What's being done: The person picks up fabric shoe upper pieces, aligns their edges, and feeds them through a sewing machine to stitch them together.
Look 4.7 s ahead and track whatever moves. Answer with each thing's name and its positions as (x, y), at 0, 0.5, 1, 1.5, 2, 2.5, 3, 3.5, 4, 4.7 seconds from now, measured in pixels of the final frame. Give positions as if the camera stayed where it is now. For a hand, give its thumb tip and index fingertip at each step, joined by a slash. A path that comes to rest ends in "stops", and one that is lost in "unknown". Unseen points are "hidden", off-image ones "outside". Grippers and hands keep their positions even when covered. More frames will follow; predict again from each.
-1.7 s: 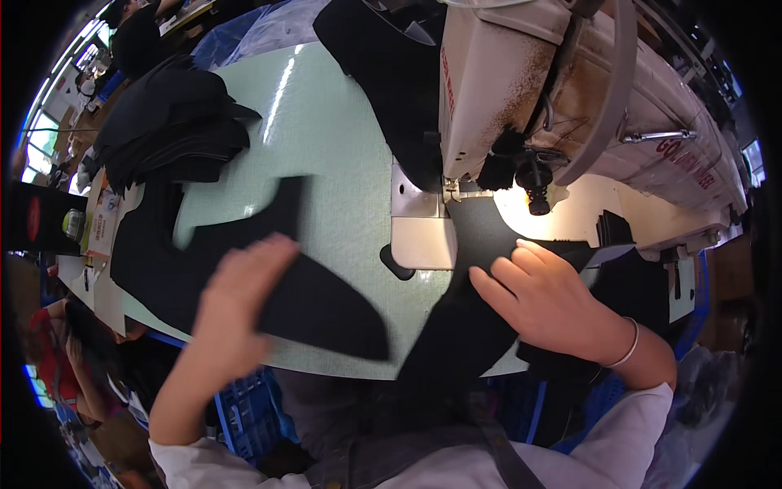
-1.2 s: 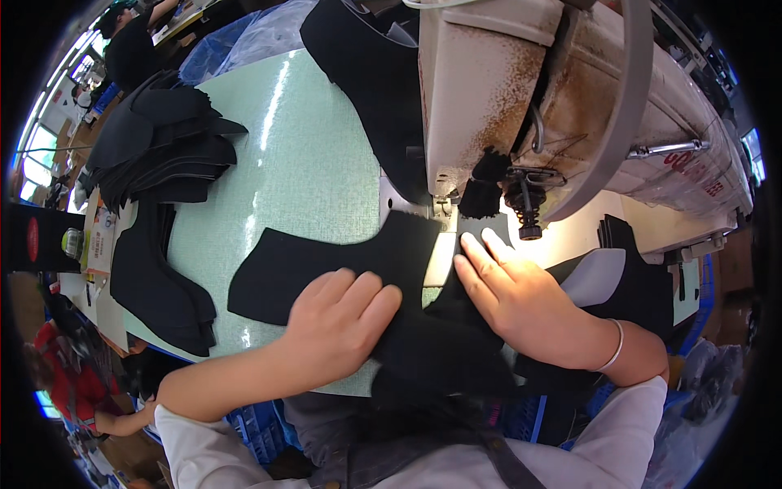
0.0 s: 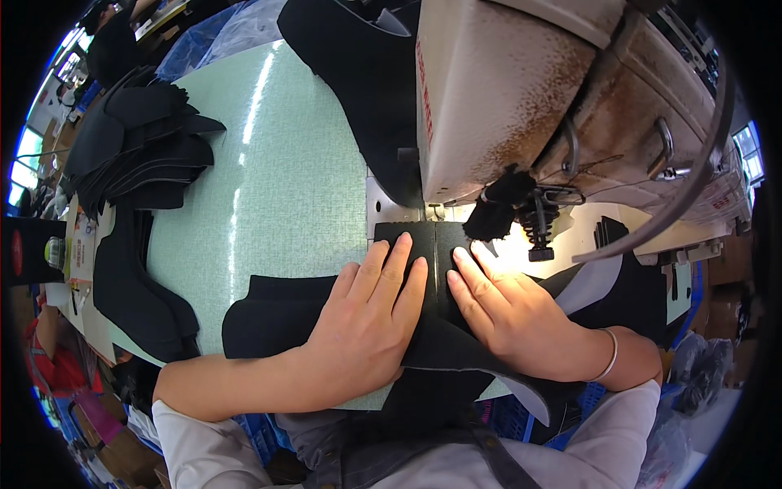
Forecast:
black fabric shoe upper piece: (389, 300) (391, 297) (392, 288) (385, 274) (379, 244) (386, 236) (383, 208) (388, 197) (383, 191) (388, 176)
black fabric shoe upper piece: (470, 306) (470, 304) (464, 296) (465, 288) (474, 270) (481, 251) (472, 256) (475, 258) (464, 249) (460, 240)
left hand: (396, 334)/(418, 265) (398, 336)/(423, 265) (396, 324)/(422, 253) (387, 320)/(422, 253) (380, 315)/(424, 249) (387, 313)/(430, 257) (344, 252)/(413, 243) (358, 261)/(413, 248) (376, 272)/(426, 253) (369, 261)/(417, 249)
right hand: (482, 317)/(461, 275) (479, 313)/(458, 270) (483, 296)/(454, 252) (484, 290)/(457, 250) (491, 270)/(458, 234) (492, 295)/(476, 260) (492, 257)/(485, 244) (482, 257)/(488, 248) (491, 268)/(456, 238) (496, 258)/(476, 240)

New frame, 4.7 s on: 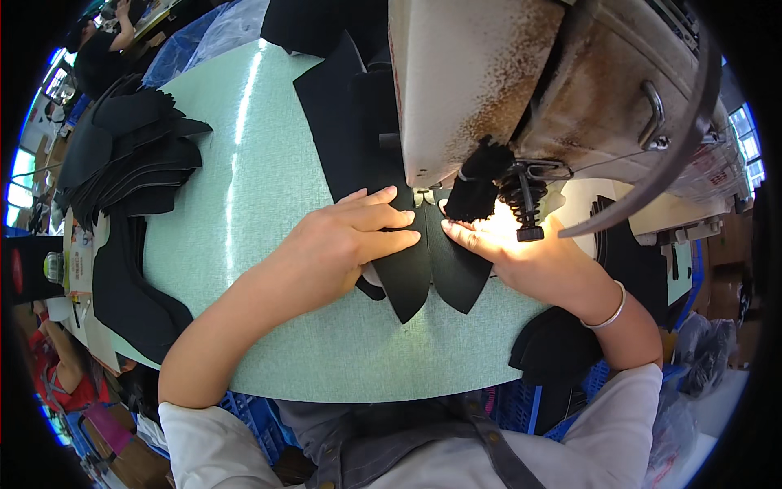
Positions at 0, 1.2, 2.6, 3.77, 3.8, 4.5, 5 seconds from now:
black fabric shoe upper piece: (373, 165) (363, 126) (359, 90) stops
black fabric shoe upper piece: (452, 226) (442, 201) hidden hidden hidden hidden hidden
black fabric shoe upper piece: (125, 291) (125, 291) (125, 291) (134, 301) (133, 301) (240, 298) (365, 277)
black fabric shoe upper piece: (633, 275) (633, 275) (633, 275) (557, 331) (520, 322) (465, 284) (481, 290)
left hand: (360, 252)/(409, 237) (377, 235)/(403, 221) (306, 267)/(325, 220) (168, 353)/(137, 286) (169, 347)/(137, 284) (238, 338)/(262, 288) (358, 330)/(386, 282)
right hand: (490, 243)/(468, 225) (482, 233)/(443, 211) (528, 274)/(493, 224) (588, 299)/(582, 253) (565, 301)/(546, 259) (498, 286)/(502, 276) (481, 309)/(466, 273)

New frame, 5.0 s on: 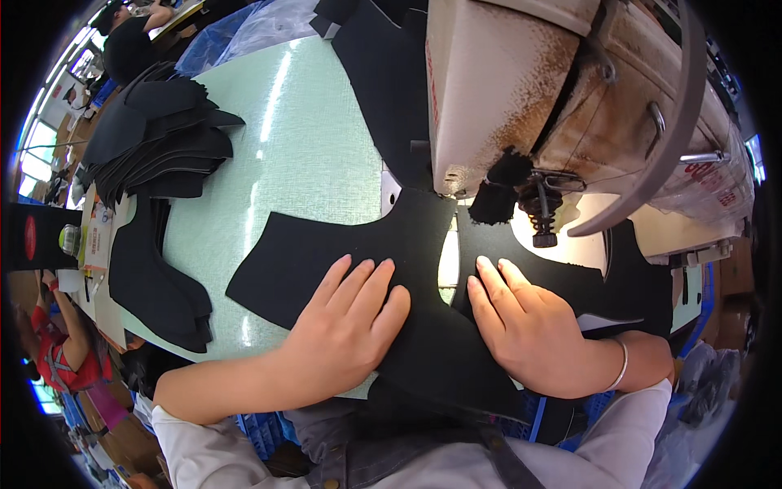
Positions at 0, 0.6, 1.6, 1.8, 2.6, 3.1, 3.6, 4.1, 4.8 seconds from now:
black fabric shoe upper piece: (385, 275) (399, 297) (396, 276) (396, 272) (400, 255) (403, 249) (399, 225) (392, 206) (396, 179)
black fabric shoe upper piece: (495, 293) (488, 301) (477, 293) (471, 292) (473, 271) (479, 250) (485, 259) (482, 257) (484, 252)
left hand: (372, 328)/(404, 283) (410, 307)/(427, 255) (404, 297)/(443, 241) (396, 296)/(438, 237) (400, 301)/(442, 249) (379, 296)/(445, 253) (362, 282)/(431, 240) (352, 253)/(427, 252) (377, 254)/(431, 238)
right hand: (492, 317)/(480, 281) (481, 312)/(456, 270) (473, 303)/(458, 256) (477, 302)/(460, 255) (490, 289)/(462, 246) (483, 281)/(463, 256) (506, 258)/(491, 238) (513, 262)/(467, 231) (506, 254)/(484, 230)

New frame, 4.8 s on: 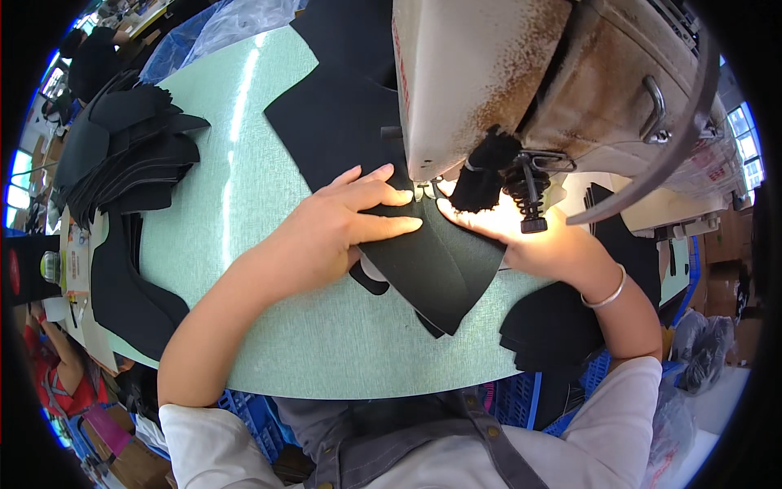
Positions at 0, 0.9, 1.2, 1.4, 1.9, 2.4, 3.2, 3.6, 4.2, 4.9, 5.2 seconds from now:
black fabric shoe upper piece: (369, 169) (366, 157) (365, 156) (368, 143) (365, 129) (366, 109) (360, 90) (347, 70) stops
black fabric shoe upper piece: (467, 238) (451, 222) (451, 221) (446, 215) (444, 207) (437, 192) (438, 181) hidden hidden hidden hidden
black fabric shoe upper piece: (623, 267) (623, 267) (623, 267) (623, 267) (623, 267) (623, 267) (623, 267) (623, 267) (623, 267) (626, 322) (621, 318)
left hand: (356, 248)/(410, 227) (382, 260)/(414, 237) (381, 255)/(410, 236) (392, 270)/(413, 246) (379, 243)/(400, 221) (368, 226)/(399, 209) (375, 219)/(402, 197) (331, 260)/(354, 228) (147, 339)/(128, 292) (118, 309)/(108, 274) (100, 300)/(84, 267)
right hand: (489, 237)/(465, 214) (480, 266)/(448, 237) (491, 257)/(456, 237) (475, 268)/(443, 243) (480, 235)/(443, 213) (489, 225)/(446, 202) (469, 228)/(451, 210) (501, 254)/(460, 205) (566, 334)/(586, 268) (586, 353)/(605, 291) (612, 320)/(615, 281)

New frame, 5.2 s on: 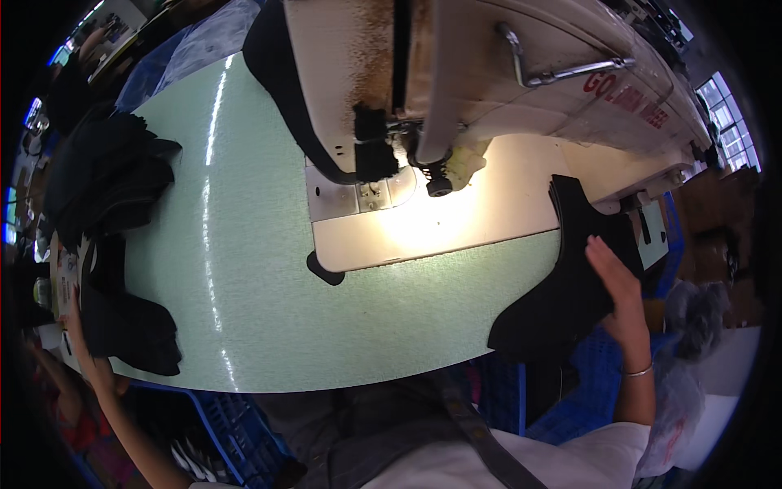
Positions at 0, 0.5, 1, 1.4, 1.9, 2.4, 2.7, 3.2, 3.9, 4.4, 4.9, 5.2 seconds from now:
black fabric shoe upper piece: (112, 312) (261, 295) (324, 282) (345, 281) (340, 290) (348, 288) (345, 284) (346, 285) (346, 286) (344, 283) (345, 275) (345, 274)
black fabric shoe upper piece: (577, 279) (406, 273) (409, 246) (406, 246) (391, 245) (410, 257) (408, 256) (406, 252) (401, 248) (400, 247) (397, 242) (396, 240)
left hand: (90, 319)/(74, 288) (253, 358)/(277, 292) (336, 330)/(358, 275) (373, 323)/(378, 314) (373, 355)/(401, 276) (374, 335)/(382, 290) (356, 342)/(384, 270) (358, 296)/(371, 256) (359, 299)/(372, 254) (364, 294)/(375, 247) (364, 280)/(372, 237) (364, 283)/(373, 236)
right hand: (586, 293)/(582, 253) (450, 273)/(418, 248) (434, 276)/(402, 242) (439, 273)/(415, 236) (456, 292)/(419, 240) (436, 266)/(415, 244) (438, 270)/(414, 245) (446, 273)/(413, 246) (439, 269)/(406, 243) (434, 264)/(401, 240) (428, 250)/(399, 231) (426, 252)/(400, 230)

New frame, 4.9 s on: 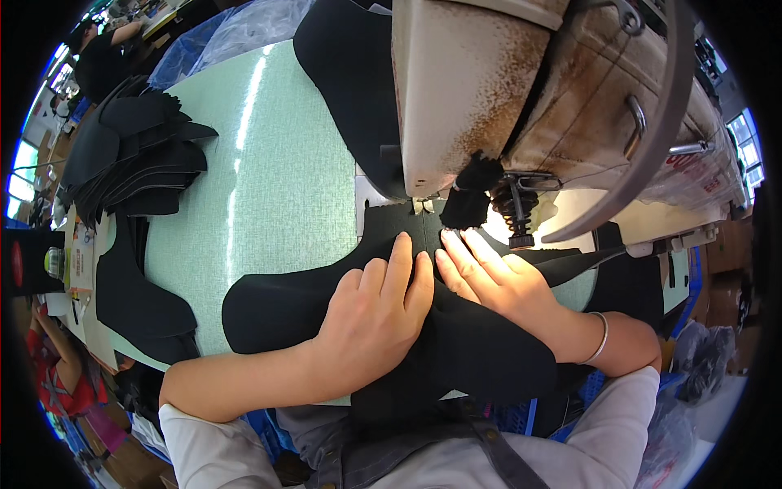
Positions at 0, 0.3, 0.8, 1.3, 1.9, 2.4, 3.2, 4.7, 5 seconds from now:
black fabric shoe upper piece: (389, 296) (389, 294) (389, 295) (390, 293) (391, 292) (385, 279) (376, 247) (372, 187) (372, 184)
black fabric shoe upper piece: (462, 281) (462, 279) (462, 279) (462, 278) (462, 277) (460, 265) (455, 239) (464, 250) (468, 243)

